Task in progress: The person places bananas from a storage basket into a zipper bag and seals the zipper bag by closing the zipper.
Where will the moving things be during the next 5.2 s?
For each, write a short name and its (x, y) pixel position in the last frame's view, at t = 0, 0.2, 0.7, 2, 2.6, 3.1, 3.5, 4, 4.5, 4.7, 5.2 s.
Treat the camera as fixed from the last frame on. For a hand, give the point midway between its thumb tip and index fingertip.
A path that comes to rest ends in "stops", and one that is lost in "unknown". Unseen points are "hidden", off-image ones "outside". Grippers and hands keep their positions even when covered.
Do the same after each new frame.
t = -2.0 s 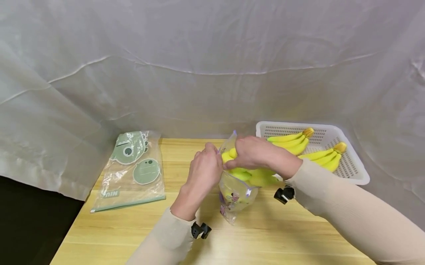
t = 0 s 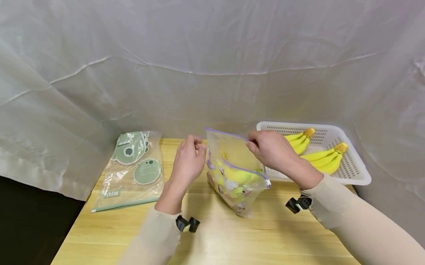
purple-zip cartoon plastic bag: (236, 173) (237, 173) (235, 173) (226, 183) (223, 184) (223, 184) (225, 185) (228, 188) stops
yellow banana bunch: (239, 174) (241, 174) (243, 177) (235, 178) (232, 178) (232, 177) (234, 179) (234, 187) stops
yellow banana bunch: (230, 187) (231, 187) (230, 188) (219, 197) (219, 195) (217, 194) (219, 195) stops
left hand: (206, 143) (209, 131) (210, 136) (226, 166) (220, 159) (227, 159) (228, 160) (257, 155) (254, 156) (253, 158) (248, 156)
right hand: (250, 145) (250, 147) (264, 179) (255, 163) (245, 160) (259, 160) (260, 159) (261, 156) (261, 159) (263, 161) (258, 157)

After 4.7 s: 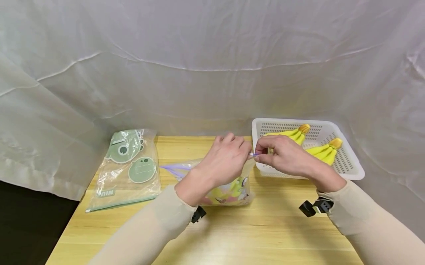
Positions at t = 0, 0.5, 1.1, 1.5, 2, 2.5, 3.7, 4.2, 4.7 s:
purple-zip cartoon plastic bag: (224, 188) (224, 188) (222, 185) (222, 184) (222, 185) (220, 182) (220, 179) stops
yellow banana bunch: (232, 188) (232, 186) (234, 179) (232, 178) stops
left hand: (249, 156) (244, 154) (238, 154) (233, 153) (235, 154) (228, 155) (210, 156) (199, 155) (188, 154)
right hand: (258, 158) (254, 155) (258, 155) (250, 155) (248, 156) (251, 156) (255, 155) (256, 155) (259, 154)

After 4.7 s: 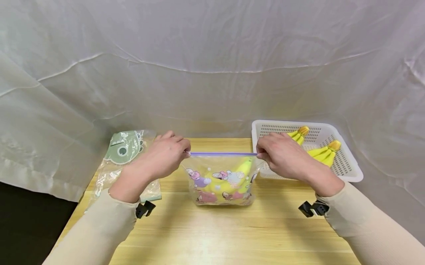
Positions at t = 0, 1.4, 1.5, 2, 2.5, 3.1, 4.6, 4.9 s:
purple-zip cartoon plastic bag: (222, 179) (218, 178) (219, 176) (221, 172) (221, 168) (221, 164) (224, 152) (224, 152)
yellow banana bunch: (233, 177) (227, 173) (227, 171) (227, 166) (225, 159) (223, 156) (226, 144) (226, 144)
yellow banana bunch: (219, 195) (219, 199) (220, 199) (220, 194) (219, 187) (219, 188) (225, 168) (224, 168)
left hand: (189, 155) (179, 146) (181, 144) (203, 141) (219, 164) (217, 167) (224, 160) (223, 162)
right hand: (260, 155) (252, 146) (252, 143) (250, 140) (241, 145) (226, 163) (232, 159) (233, 161)

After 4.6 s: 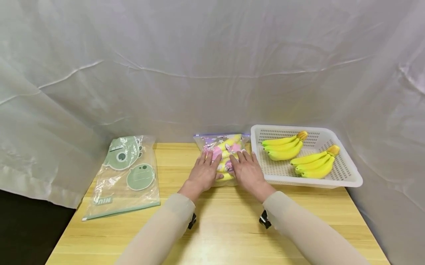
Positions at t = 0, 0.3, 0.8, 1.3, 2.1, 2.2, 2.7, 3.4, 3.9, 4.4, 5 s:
green dinosaur zipper bag: (125, 177) (125, 177) (125, 177) (125, 177) (129, 175) (130, 177) (163, 177) (149, 185) (143, 185) (143, 185) (146, 198)
left hand: (223, 165) (222, 167) (215, 166) (180, 165) (152, 181) (155, 182) (183, 182) (162, 189) (177, 189) (179, 187) (184, 199)

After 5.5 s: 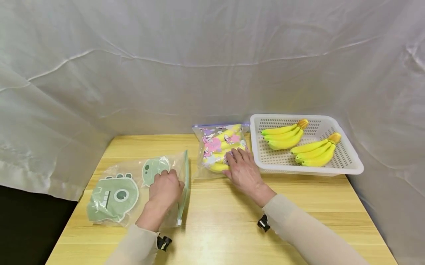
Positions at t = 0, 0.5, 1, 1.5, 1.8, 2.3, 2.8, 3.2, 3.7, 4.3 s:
green dinosaur zipper bag: (139, 191) (161, 180) (177, 170) (195, 166) (195, 166) (205, 175) (205, 179) (208, 184) stops
left hand: (178, 181) (192, 168) (194, 155) (178, 154) (155, 155) (175, 157) (198, 161) (188, 167) (205, 159) (202, 157)
right hand: (227, 162) (209, 164) (219, 177) (230, 162) (247, 151) (248, 152) (242, 162) (256, 167) (244, 168) (242, 168)

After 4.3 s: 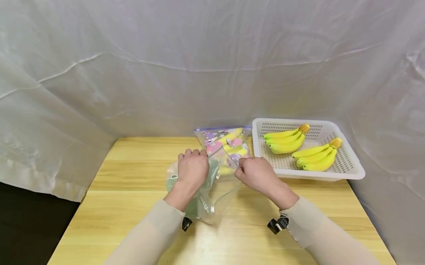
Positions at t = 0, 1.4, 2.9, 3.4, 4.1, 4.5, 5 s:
yellow banana bunch: (286, 141) (286, 141) (269, 145) (272, 143) stops
left hand: (204, 160) (199, 172) stops
right hand: (244, 172) (251, 155) (278, 150) (278, 152) (273, 145) (272, 148) (278, 147)

